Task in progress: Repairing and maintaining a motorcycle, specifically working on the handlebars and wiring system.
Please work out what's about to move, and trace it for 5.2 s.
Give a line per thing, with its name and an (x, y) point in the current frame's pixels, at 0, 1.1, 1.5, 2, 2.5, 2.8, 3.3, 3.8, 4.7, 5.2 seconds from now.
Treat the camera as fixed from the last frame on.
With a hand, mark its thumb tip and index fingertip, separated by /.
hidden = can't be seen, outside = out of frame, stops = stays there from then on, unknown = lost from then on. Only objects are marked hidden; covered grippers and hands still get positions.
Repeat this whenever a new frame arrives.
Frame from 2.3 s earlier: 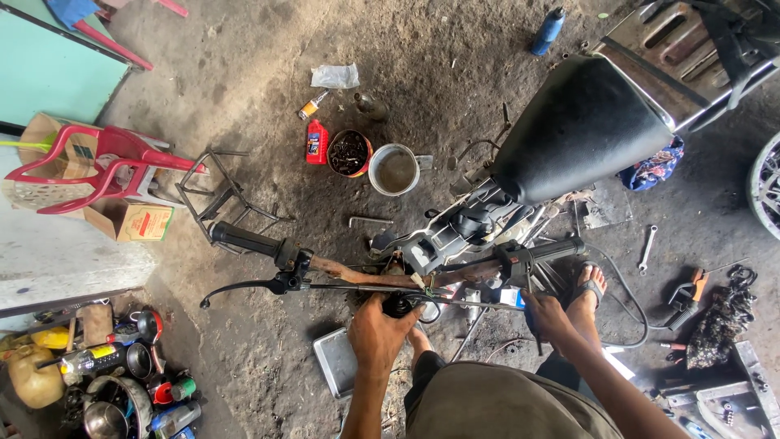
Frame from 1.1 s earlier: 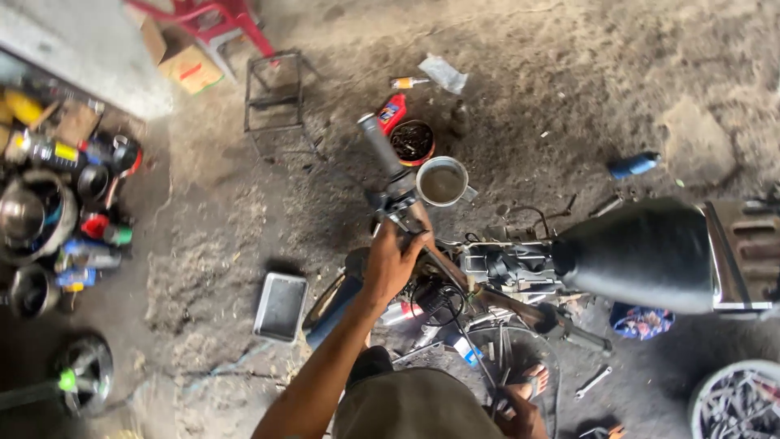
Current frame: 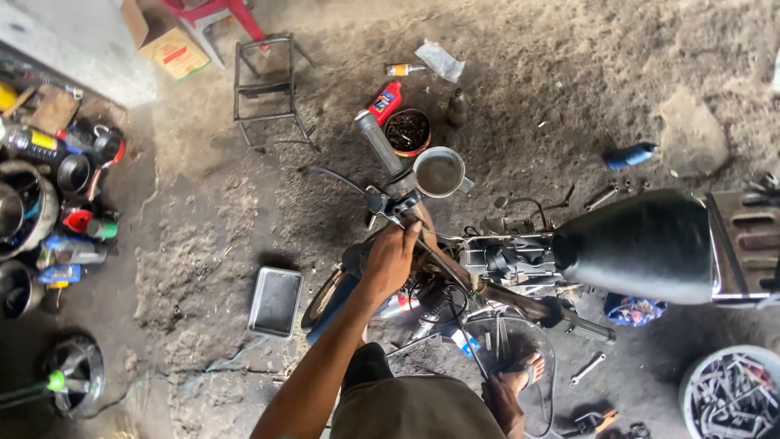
T-handle socket wrench: (475, 356) (470, 338) (469, 337) (465, 339) (463, 340) (466, 342) (475, 342) (475, 340) (470, 339) (462, 342)
small round black motorcycle part: hidden (424, 301) (425, 300) (422, 299) (408, 295) (402, 299) (405, 299) (409, 299) (414, 292) (416, 294)
left hand: (415, 223)/(417, 228) (440, 313)/(427, 294) (441, 316)/(427, 291) (436, 313)/(421, 286) (427, 305)/(419, 291) (420, 307)/(412, 292) (423, 307)/(416, 295) (426, 308)/(418, 291) (429, 303)/(404, 273) (420, 291)/(401, 266)
right hand: (482, 422)/(487, 409) (503, 355)/(495, 356) (504, 352)/(493, 358) (497, 351)/(489, 358) (488, 365)/(486, 363) (490, 366)/(493, 362) (499, 371)/(504, 359) (501, 371)/(504, 354) (497, 359)/(500, 361) (494, 356)/(489, 364)

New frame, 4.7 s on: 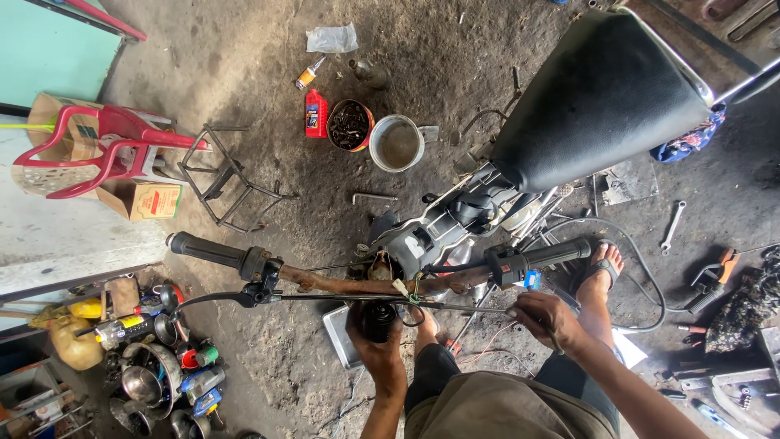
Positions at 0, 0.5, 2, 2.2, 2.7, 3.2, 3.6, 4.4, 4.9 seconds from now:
T-handle socket wrench: (475, 310) (464, 305) (456, 357) (449, 416) outside outside outside (684, 436) (667, 405)
left hand: (393, 321)/(361, 303) (375, 318)/(354, 298) (376, 318)/(359, 300) (380, 322)/(373, 301) (381, 321)/(372, 306) (383, 319)/(373, 305) (381, 324)/(373, 306) (378, 315)/(359, 300) (382, 296)/(367, 294)
right hand: (512, 314)/(517, 313) (512, 309)/(515, 315) (513, 304)/(510, 312) (525, 304)/(524, 311) (602, 320)/(595, 324) (616, 310)/(607, 310) (611, 308)/(598, 316) (616, 311)/(605, 327) (646, 320)/(635, 333)

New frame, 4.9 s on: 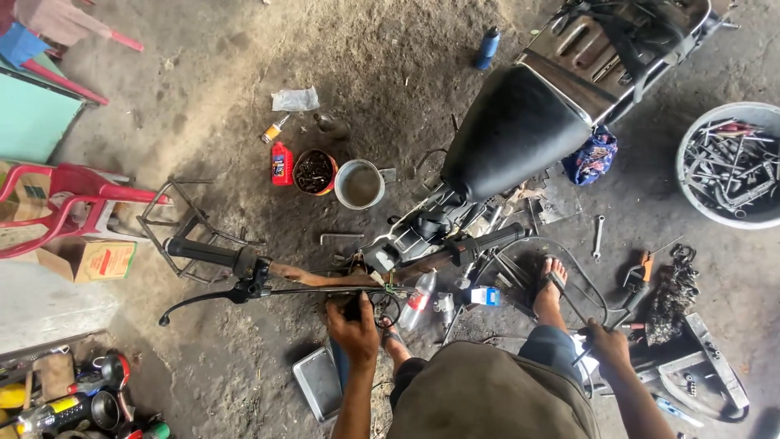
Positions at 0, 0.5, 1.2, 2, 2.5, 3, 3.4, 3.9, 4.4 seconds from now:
T-handle socket wrench: (573, 305) (565, 302) (595, 213) stops
small round black motorcycle part: (358, 309) (356, 309) (431, 350) (507, 309) (469, 337) (413, 283) (417, 284) (450, 293) (485, 258)
left hand: (364, 295)/(349, 298) (342, 309)/(339, 297) (430, 336)/(438, 341) (426, 359)/(424, 354) (383, 298)/(378, 271) (378, 287)/(381, 267) (374, 270)/(369, 249) (392, 269)/(389, 256) (470, 252)/(460, 230)
right hand: (590, 320)/(585, 334) (581, 312)/(573, 325) (567, 280)/(559, 286) (503, 306)/(505, 297) (464, 349)/(461, 335) (404, 290)/(398, 282) (410, 289)/(406, 280) (448, 297)/(440, 281) (476, 275)/(471, 239)

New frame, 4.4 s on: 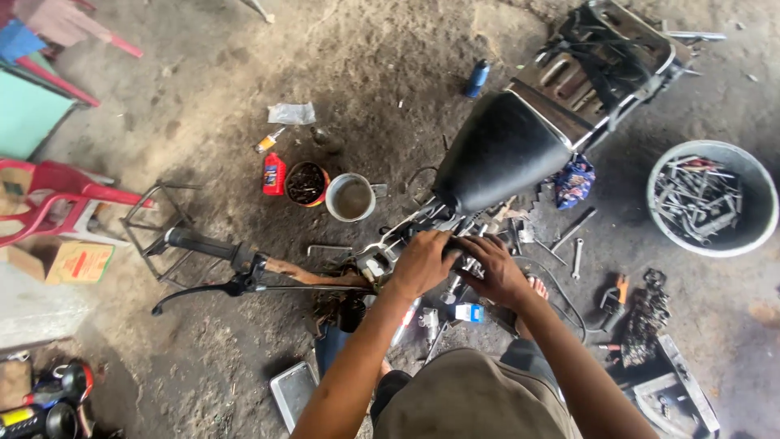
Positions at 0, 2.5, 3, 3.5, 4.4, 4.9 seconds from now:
small round black motorcycle part: (469, 260) (645, 375) (655, 330) (611, 301) (711, 366) (673, 289)
right hand: (461, 276)/(456, 241) (634, 365)/(632, 375) (641, 330)/(642, 331) (610, 305)/(609, 303) (696, 354)/(685, 357) (661, 286)/(662, 287)

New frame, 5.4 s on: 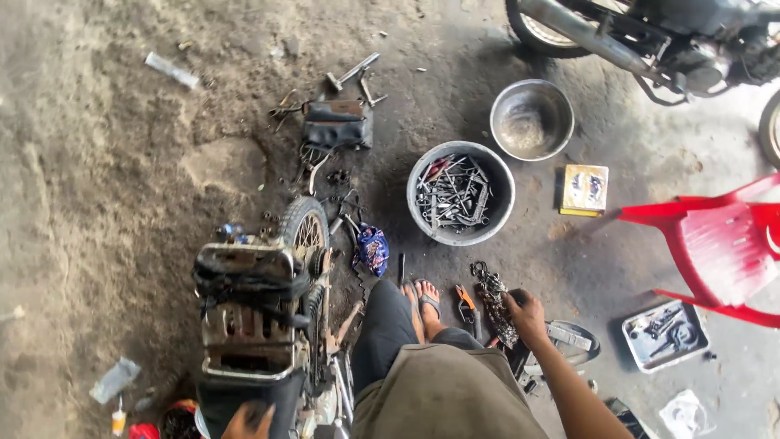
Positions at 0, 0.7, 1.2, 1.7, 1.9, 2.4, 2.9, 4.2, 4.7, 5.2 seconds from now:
small round black motorcycle part: (518, 299) (515, 273) (510, 226) hidden hidden hidden hidden hidden outside outside
left hand: (273, 421)/(264, 411) (286, 317)/(280, 317) (272, 374)/(243, 377) (320, 331)/(286, 345) (323, 308)/(290, 328) (358, 295)/(351, 313) (559, 241)/(565, 235) outside outside (385, 435)/(381, 430)
right hand: (504, 294)/(509, 294) (501, 271)/(505, 271) (494, 227)/(496, 226) (363, 197)/(365, 192) (341, 218)/(340, 211) (327, 211)/(314, 207) (338, 248)/(318, 252) outside outside outside

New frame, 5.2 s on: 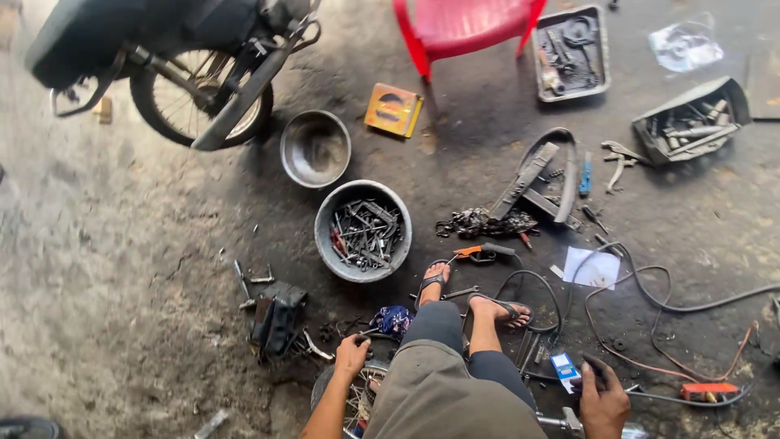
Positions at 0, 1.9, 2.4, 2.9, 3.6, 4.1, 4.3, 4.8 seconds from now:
small round black motorcycle part: (596, 373) hidden hidden (529, 335) hidden hidden hidden hidden
slim metal hand tool: hidden hidden hidden hidden (365, 223) (346, 219) (351, 255) (353, 294)
left hand: (368, 338)/(366, 337) (322, 305)/(325, 304) (321, 304)/(324, 303) (325, 293)/(330, 289) (311, 246)/(319, 240) (289, 247)/(296, 242) (322, 254)/(327, 256) (341, 292)/(335, 283)

